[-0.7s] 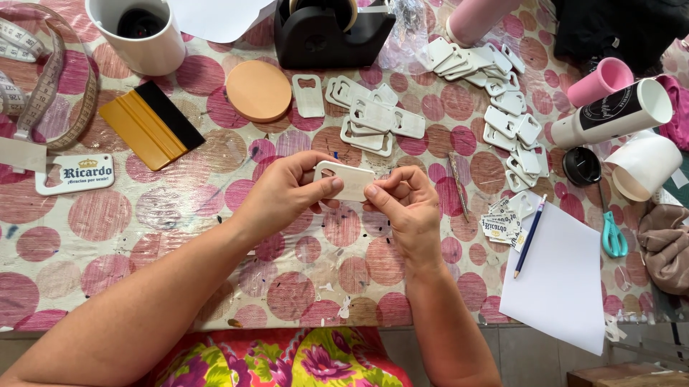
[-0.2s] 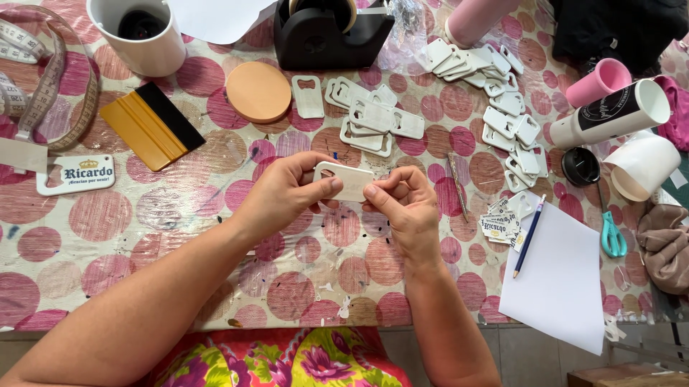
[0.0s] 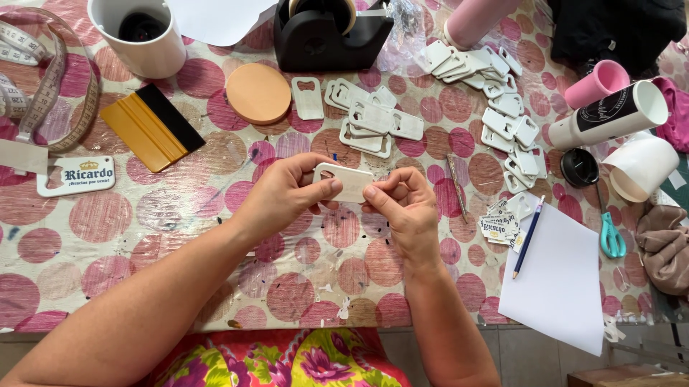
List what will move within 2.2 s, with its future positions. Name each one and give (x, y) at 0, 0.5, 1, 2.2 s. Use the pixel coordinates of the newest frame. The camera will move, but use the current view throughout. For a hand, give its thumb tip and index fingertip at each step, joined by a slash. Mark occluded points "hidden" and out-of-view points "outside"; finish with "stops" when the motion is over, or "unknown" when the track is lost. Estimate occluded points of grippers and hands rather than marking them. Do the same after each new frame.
white flat bottle opener with paper label: (343, 183) (345, 182) (333, 95) hidden
left hand: (338, 183)/(341, 166) (342, 189)/(343, 184) (328, 126)/(329, 123) (352, 41)/(353, 42)
right hand: (371, 186)/(389, 187) (371, 187)/(391, 190) (384, 100)/(389, 91) (418, 7)/(415, 15)

